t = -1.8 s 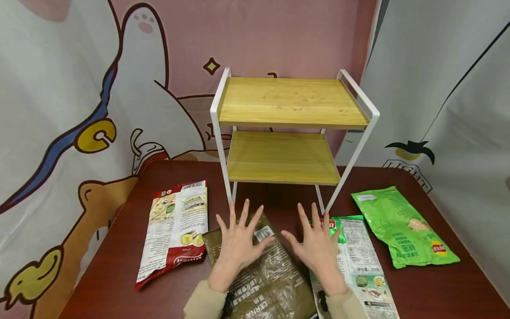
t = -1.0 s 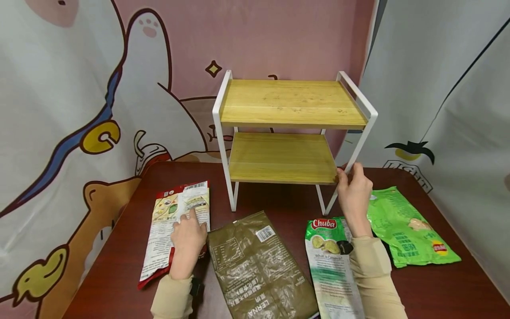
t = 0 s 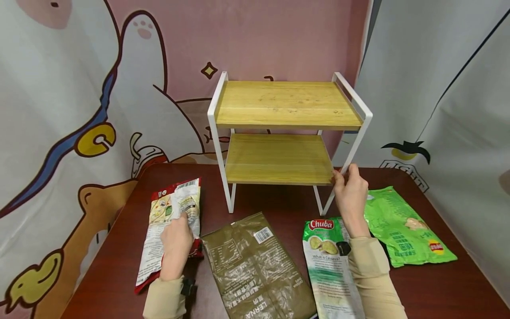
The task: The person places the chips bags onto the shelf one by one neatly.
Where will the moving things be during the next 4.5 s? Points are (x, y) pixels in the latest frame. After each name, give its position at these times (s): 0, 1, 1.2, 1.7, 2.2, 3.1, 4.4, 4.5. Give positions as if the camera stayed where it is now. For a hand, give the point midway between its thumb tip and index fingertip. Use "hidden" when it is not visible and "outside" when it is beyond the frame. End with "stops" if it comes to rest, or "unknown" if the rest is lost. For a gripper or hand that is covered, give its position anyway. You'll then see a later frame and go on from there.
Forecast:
red and white Chuba cassava chips bag: (170, 230) (190, 213) (186, 216) (172, 224) (169, 229) (168, 227) (172, 236) (172, 236)
left hand: (190, 225) (184, 208) (180, 210) (160, 217) (153, 232) (191, 239) (140, 236) (148, 238)

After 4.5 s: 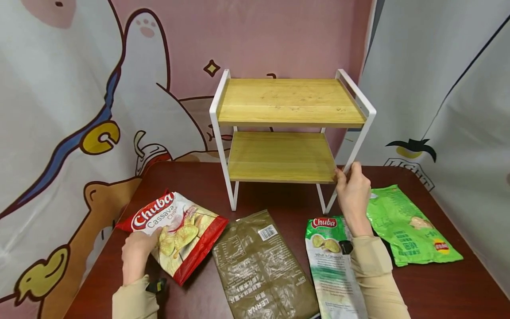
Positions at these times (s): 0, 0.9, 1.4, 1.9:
red and white Chuba cassava chips bag: (175, 233) (163, 207) (157, 174) (197, 129)
left hand: (152, 235) (134, 196) (120, 157) (153, 107)

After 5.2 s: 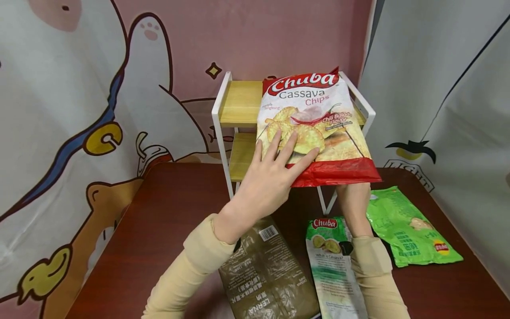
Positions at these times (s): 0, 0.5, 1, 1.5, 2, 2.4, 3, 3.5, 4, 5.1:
red and white Chuba cassava chips bag: (312, 128) (315, 116) (321, 107) (322, 106) stops
left hand: (313, 165) (315, 147) (323, 136) (328, 136) (332, 129) (336, 146) (271, 249) (246, 290) (247, 286) (250, 249)

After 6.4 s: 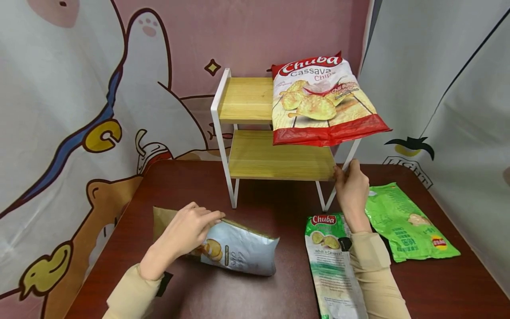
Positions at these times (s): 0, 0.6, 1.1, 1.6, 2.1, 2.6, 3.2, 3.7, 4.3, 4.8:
light blue and brown cassava chips bag: (217, 242) (198, 238) (190, 234) (186, 238) (186, 241) (184, 238) (165, 233) (175, 235) (178, 238) (173, 226)
left hand: (226, 219) (207, 209) (197, 204) (190, 203) (212, 244) (213, 242) (197, 227) (199, 213) (168, 218) (168, 199)

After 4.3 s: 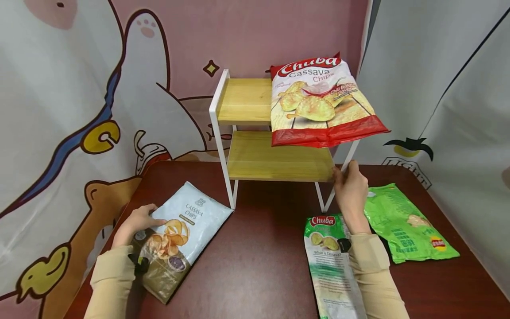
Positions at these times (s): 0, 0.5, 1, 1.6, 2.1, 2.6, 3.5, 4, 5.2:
light blue and brown cassava chips bag: (177, 239) (171, 228) (156, 212) (151, 173) (136, 146) (158, 107) (224, 97) (226, 105) (224, 95)
left hand: (167, 220) (166, 201) (151, 180) (131, 150) (108, 101) (110, 47) (196, 58) (195, 79) (236, 116)

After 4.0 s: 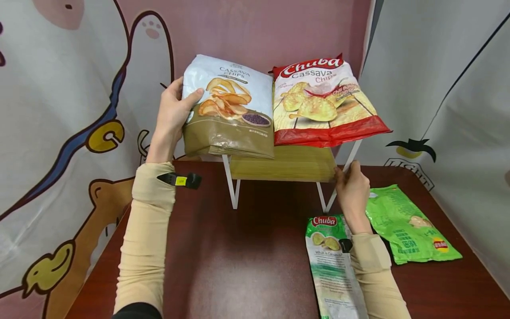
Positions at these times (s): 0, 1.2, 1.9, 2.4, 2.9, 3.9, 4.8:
light blue and brown cassava chips bag: (229, 105) (228, 96) (231, 90) (254, 100) (257, 104) (251, 101) (252, 102)
left hand: (199, 80) (240, 116) (240, 80) (287, 112) (287, 124) (297, 129) (315, 194)

